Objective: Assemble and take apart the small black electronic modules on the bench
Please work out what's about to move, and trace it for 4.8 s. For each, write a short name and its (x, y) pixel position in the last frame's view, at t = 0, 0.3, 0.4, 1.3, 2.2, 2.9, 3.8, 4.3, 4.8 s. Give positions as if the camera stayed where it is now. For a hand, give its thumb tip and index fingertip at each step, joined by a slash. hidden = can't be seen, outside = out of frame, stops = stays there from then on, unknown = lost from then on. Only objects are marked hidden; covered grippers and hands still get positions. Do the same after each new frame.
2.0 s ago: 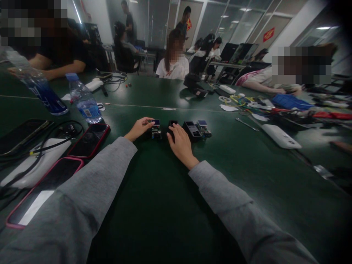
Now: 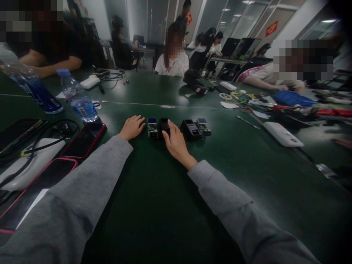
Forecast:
black module casing with grey label: (190, 129) (188, 127) (189, 128) (178, 126) (178, 126) (178, 126) (178, 125) (174, 126) (174, 126)
circuit board with small screen: (203, 127) (203, 127) (203, 127) (202, 127) (192, 126) stops
left hand: (145, 124)/(145, 119) (145, 124)/(145, 119) (145, 124)/(145, 118) (145, 124)/(145, 118) (145, 124)/(145, 119) (145, 124)/(145, 118) (150, 122)/(151, 116) (153, 125)/(151, 120) (152, 125)/(151, 120)
right hand: (165, 131)/(168, 120) (186, 128)/(185, 120) (190, 130)/(187, 125) (208, 126)/(207, 121) (188, 134)/(192, 119) (171, 138)/(165, 128) (176, 132)/(174, 122) (175, 135)/(171, 125) (174, 134)/(170, 124)

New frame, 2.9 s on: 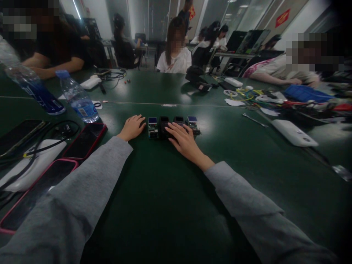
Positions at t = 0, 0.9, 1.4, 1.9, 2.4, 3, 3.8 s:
left hand: (145, 124)/(145, 118) (150, 121)/(151, 115) (153, 125)/(151, 119) (152, 125)/(152, 119) (152, 124)/(151, 119) stops
right hand: (171, 138)/(165, 128) (177, 132)/(174, 122) (176, 135)/(171, 125) (174, 134)/(170, 124) (176, 133)/(172, 122) (180, 132)/(176, 126) (168, 142)/(165, 129)

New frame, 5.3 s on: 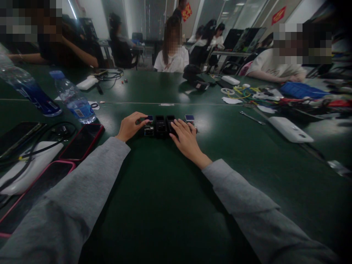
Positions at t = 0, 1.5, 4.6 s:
circuit board with small screen: (190, 122) (182, 122) (340, 197)
left hand: (148, 121)/(148, 117) (145, 118)/(147, 116) (139, 122)/(140, 117)
right hand: (172, 134)/(171, 123) (184, 127)/(181, 118) (184, 137)/(183, 123)

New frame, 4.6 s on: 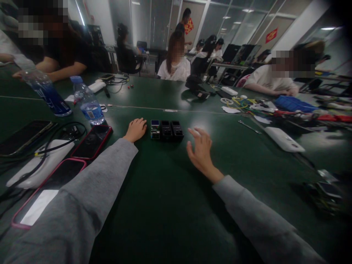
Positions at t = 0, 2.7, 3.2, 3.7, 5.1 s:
black device with screen and buttons: hidden hidden hidden (261, 175) (152, 157)

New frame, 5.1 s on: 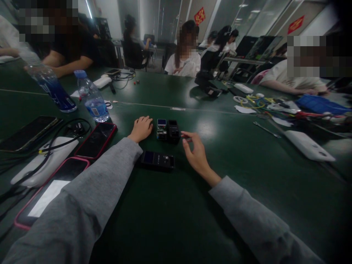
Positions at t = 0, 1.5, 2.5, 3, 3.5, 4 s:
right hand: (185, 141)/(181, 133) (186, 140)/(181, 136) (175, 148)/(170, 133) (176, 146)/(174, 138) (179, 145)/(178, 132) (178, 146)/(178, 132)

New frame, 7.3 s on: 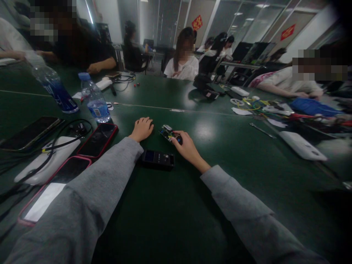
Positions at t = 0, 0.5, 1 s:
right hand: (173, 138)/(173, 133) (170, 141)/(171, 130) (180, 131)/(176, 130)

